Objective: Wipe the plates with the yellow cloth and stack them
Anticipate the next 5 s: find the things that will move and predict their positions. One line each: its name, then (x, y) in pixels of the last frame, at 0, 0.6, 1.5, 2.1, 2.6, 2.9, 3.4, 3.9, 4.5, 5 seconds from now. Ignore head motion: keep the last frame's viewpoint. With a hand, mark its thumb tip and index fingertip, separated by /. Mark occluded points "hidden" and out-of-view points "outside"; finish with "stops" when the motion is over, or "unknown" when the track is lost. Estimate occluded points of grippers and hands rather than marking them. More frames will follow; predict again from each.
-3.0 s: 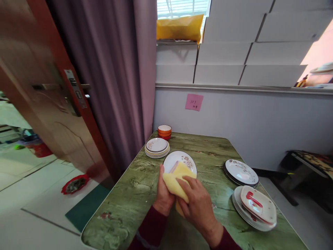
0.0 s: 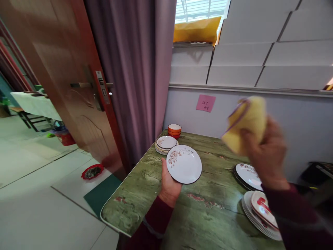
yellow cloth: (247, 125) (198, 154) (213, 163) (218, 186) (206, 175) (219, 174) (207, 168) (219, 178) (196, 173) (218, 159)
white plate with light brown flowers: (184, 165) (194, 174) (184, 162) (197, 176) (199, 161) (203, 174) (196, 158) (183, 160) (186, 165) (183, 168)
left hand: (165, 158)/(176, 152) (183, 162)/(188, 157) (174, 156)/(176, 153) (192, 162)/(191, 163) (189, 161)/(192, 159) (198, 163)/(199, 165) (186, 152)/(190, 153) (171, 156)/(178, 152) (175, 158)/(183, 158) (170, 155)/(177, 155)
right hand: (234, 139)/(244, 123) (203, 157)/(201, 148) (222, 159)/(211, 156) (210, 178)/(202, 167) (206, 164)/(204, 161) (211, 172)/(209, 166) (204, 161)/(204, 160) (221, 171)/(229, 167) (199, 172)/(195, 163) (223, 153)/(222, 149)

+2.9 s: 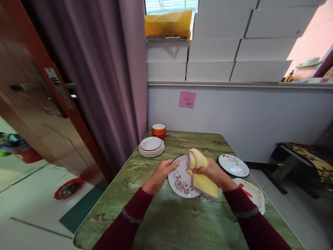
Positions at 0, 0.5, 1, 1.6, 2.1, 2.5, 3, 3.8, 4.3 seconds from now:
yellow cloth: (200, 174) (190, 169) (202, 178) (180, 176) (199, 158) (201, 169) (197, 163) (192, 155) (195, 153)
white plate with light brown flowers: (186, 176) (178, 160) (166, 164) (169, 169) (166, 173) (175, 177) (179, 176) (180, 150) (183, 157)
left hand: (180, 166)/(181, 168) (167, 156)/(172, 156) (153, 162)/(160, 157) (157, 164)/(166, 162) (151, 162)/(159, 160) (158, 161)/(166, 159) (173, 158)/(180, 164) (173, 147)/(175, 149) (175, 143)/(177, 151)
right hand: (193, 173)/(191, 167) (186, 162)/(187, 161) (203, 170)/(211, 165) (183, 174)/(178, 165) (204, 152)/(203, 147) (204, 155)/(192, 154) unknown

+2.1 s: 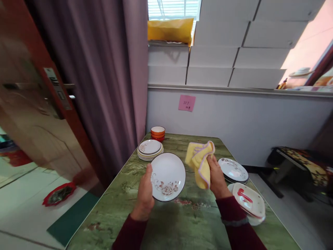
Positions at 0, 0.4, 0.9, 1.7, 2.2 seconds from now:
yellow cloth: (201, 162) (202, 173) (198, 166) (193, 158) (196, 157)
white plate with light brown flowers: (166, 177) (176, 181) (182, 180) (181, 153) (185, 160)
left hand: (152, 165)/(160, 163) (159, 164)/(167, 162) (176, 161)/(182, 167) (174, 150)/(176, 151) (176, 145)/(178, 154)
right hand: (205, 155)/(204, 150) (206, 158)/(193, 157) unknown

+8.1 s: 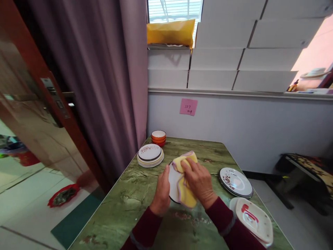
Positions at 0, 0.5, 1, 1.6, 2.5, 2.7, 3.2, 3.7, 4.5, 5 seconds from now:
yellow cloth: (186, 178) (173, 190) (182, 185) (208, 182) (192, 186) (202, 190) (202, 178) (202, 192) (183, 177) (178, 186)
white plate with dark brown flowers: hidden hidden (178, 180) (175, 188) (186, 169) (185, 182) (186, 173) (186, 183) (179, 180) (178, 185)
right hand: (185, 172)/(182, 164) (176, 178)/(168, 170) (185, 174)/(181, 164) (213, 170)/(213, 157) (193, 177)/(191, 173) (197, 183)/(196, 179) (198, 172)/(194, 166) (199, 185)/(196, 179) (185, 188)/(186, 173) (183, 194)/(176, 181)

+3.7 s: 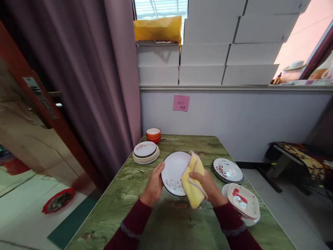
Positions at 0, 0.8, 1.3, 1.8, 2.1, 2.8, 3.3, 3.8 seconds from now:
yellow cloth: (194, 181) (175, 168) (172, 178) (184, 180) (194, 171) (182, 182) (194, 175) (190, 190)
white plate with dark brown flowers: (178, 174) (173, 172) (171, 177) (170, 182) (169, 185) (172, 168) (179, 186) (172, 171)
left hand: (167, 164)/(172, 161) (160, 167)/(167, 161) unknown
right hand: (191, 174)/(189, 170) (178, 179)/(178, 165) (177, 185)/(170, 174) (188, 169)/(185, 161) (192, 162)/(190, 155) (179, 169)/(180, 168) (185, 172)/(182, 163) (191, 171)/(191, 169)

